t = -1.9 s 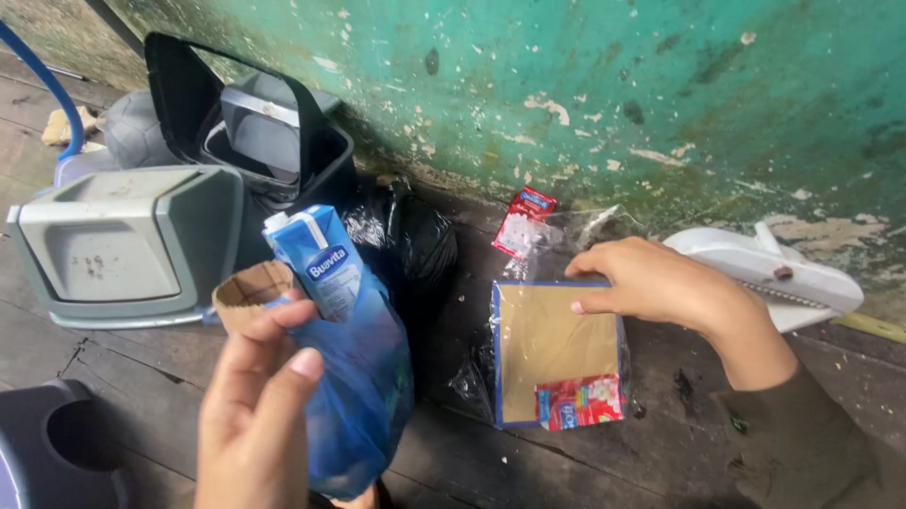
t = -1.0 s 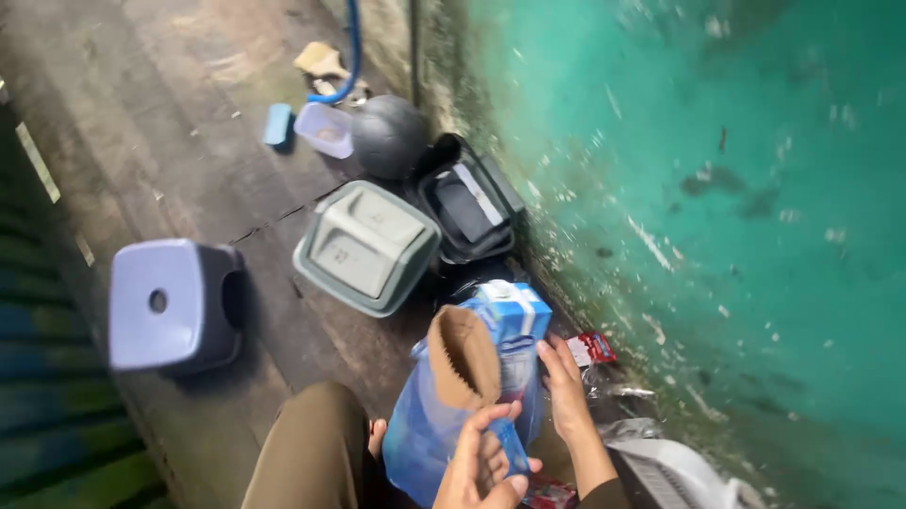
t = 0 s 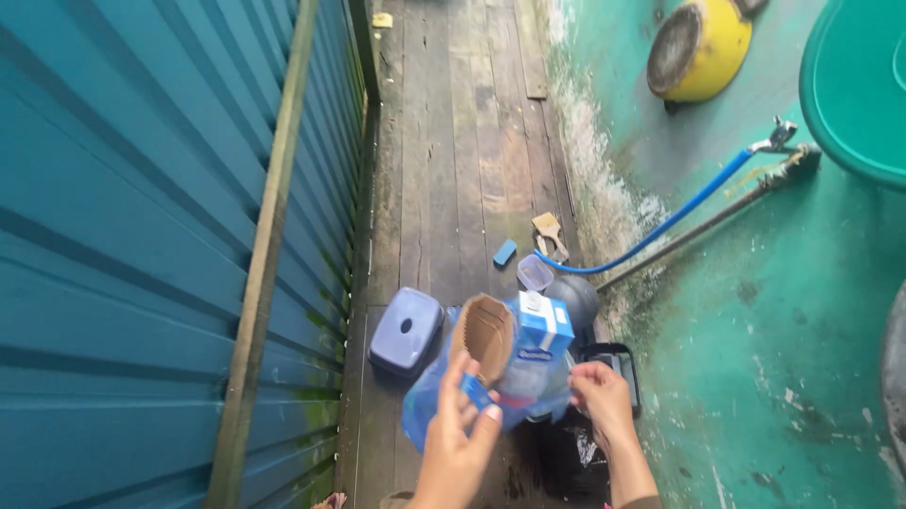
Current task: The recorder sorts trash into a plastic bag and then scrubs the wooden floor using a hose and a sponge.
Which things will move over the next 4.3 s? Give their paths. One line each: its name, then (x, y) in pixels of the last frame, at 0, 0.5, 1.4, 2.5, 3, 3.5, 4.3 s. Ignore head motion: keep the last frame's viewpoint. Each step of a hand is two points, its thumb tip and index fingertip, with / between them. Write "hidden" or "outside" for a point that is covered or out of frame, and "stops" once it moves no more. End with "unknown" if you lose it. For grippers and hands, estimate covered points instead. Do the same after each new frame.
blue plastic bag with juice carton and cardboard: (493, 368) (504, 274) (502, 73) outside outside outside outside
left hand: (495, 409)/(461, 355) (460, 269)/(425, 238) (452, 31)/(451, 47) outside outside outside outside
right hand: (571, 379)/(572, 372) (584, 268)/(587, 262) (565, 81)/(569, 76) outside outside outside outside

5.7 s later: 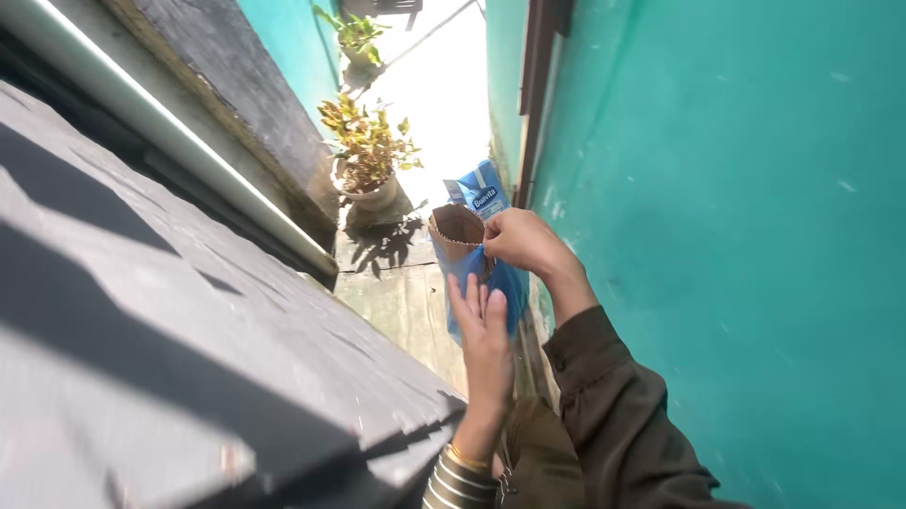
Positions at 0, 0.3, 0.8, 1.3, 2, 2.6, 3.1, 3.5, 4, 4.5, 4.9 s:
blue plastic bag with juice carton and cardboard: (478, 262) (434, 213) (375, 130) (354, 38) outside outside outside outside outside outside outside
left hand: (493, 294)/(453, 275) (448, 308)/(410, 306) (403, 294)/(389, 283) (335, 117)/(333, 114) outside outside outside outside outside outside outside
right hand: (490, 248)/(490, 247) (442, 194)/(444, 190) (396, 122)/(393, 125) (382, 55)/(383, 56) outside outside outside outside outside outside outside

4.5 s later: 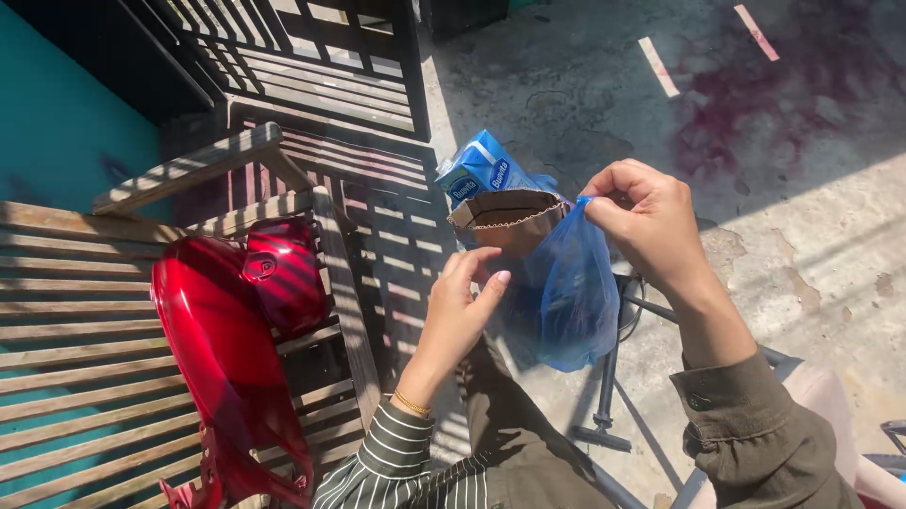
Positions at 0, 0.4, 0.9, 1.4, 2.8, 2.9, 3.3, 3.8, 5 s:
blue plastic bag with juice carton and cardboard: (535, 254) outside outside outside outside outside hidden hidden hidden
left hand: (506, 277)/(498, 252) (495, 35)/(493, 32) outside outside outside outside outside (468, 171)/(466, 200) outside
right hand: (593, 204)/(589, 204) outside outside outside outside outside outside (411, 122)/(400, 147) outside

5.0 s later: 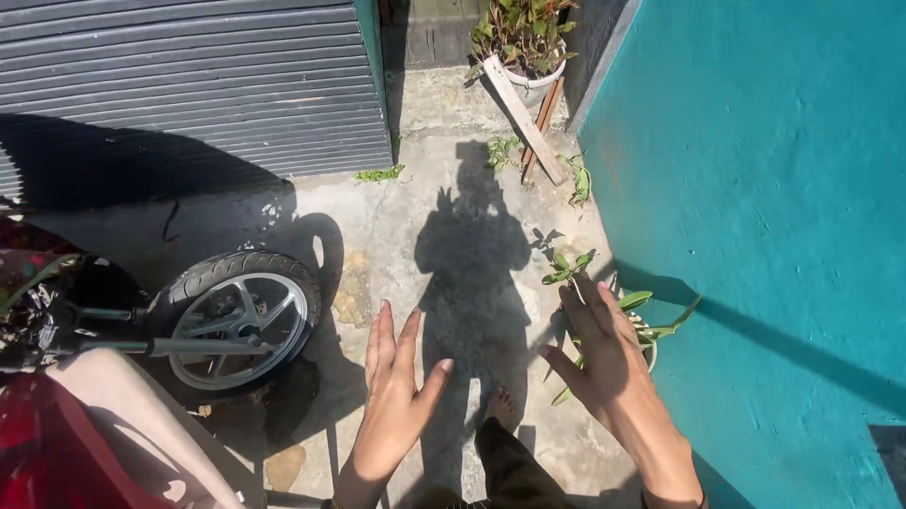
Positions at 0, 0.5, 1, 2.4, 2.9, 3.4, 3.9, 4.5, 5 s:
left hand: (444, 361)/(413, 311) (406, 110)/(384, 100) outside outside outside outside outside outside outside
right hand: (547, 346)/(569, 288) (473, 67)/(472, 21) outside outside outside unknown

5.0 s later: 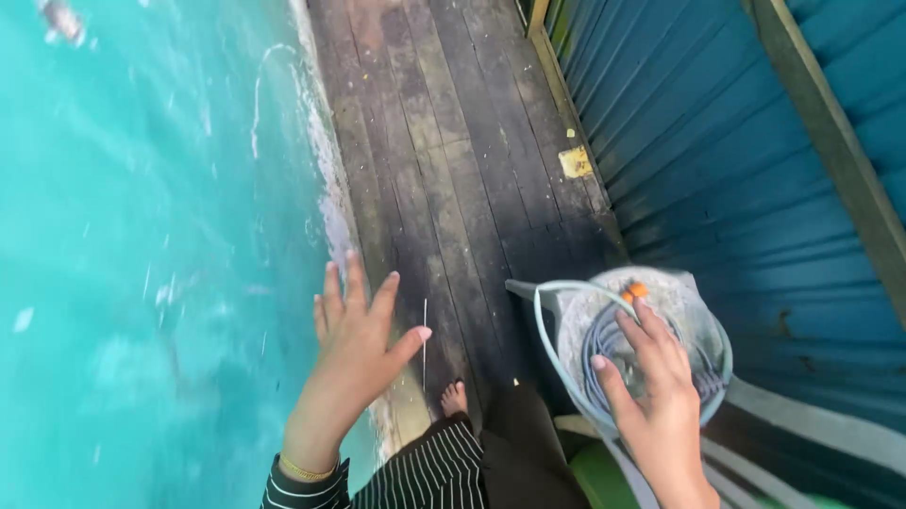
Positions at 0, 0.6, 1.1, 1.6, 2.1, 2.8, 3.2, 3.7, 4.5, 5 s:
left hand: (430, 330)/(399, 270) outside outside outside outside outside outside outside outside outside
right hand: (601, 356)/(624, 310) outside outside outside outside outside outside outside outside outside

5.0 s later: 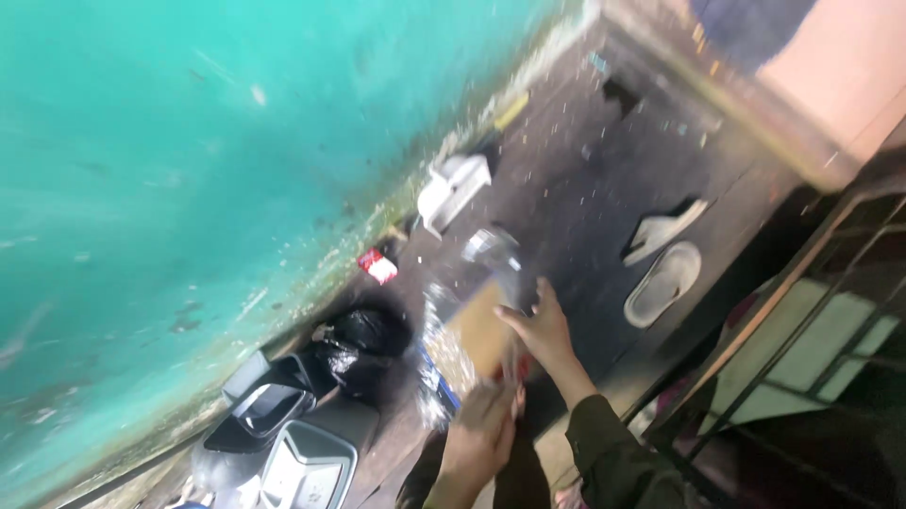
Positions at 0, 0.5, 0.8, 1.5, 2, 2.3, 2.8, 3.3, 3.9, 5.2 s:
clear plastic bag with brown board and red wrapper: (474, 334) (513, 344) (448, 317) outside outside outside outside outside outside outside
left hand: (506, 417)/(513, 384) (452, 456)/(439, 430) (387, 503)/(378, 494) outside outside outside outside outside outside outside
right hand: (500, 311)/(541, 279) (580, 337)/(570, 320) (507, 344)/(502, 338) outside outside outside outside outside outside outside

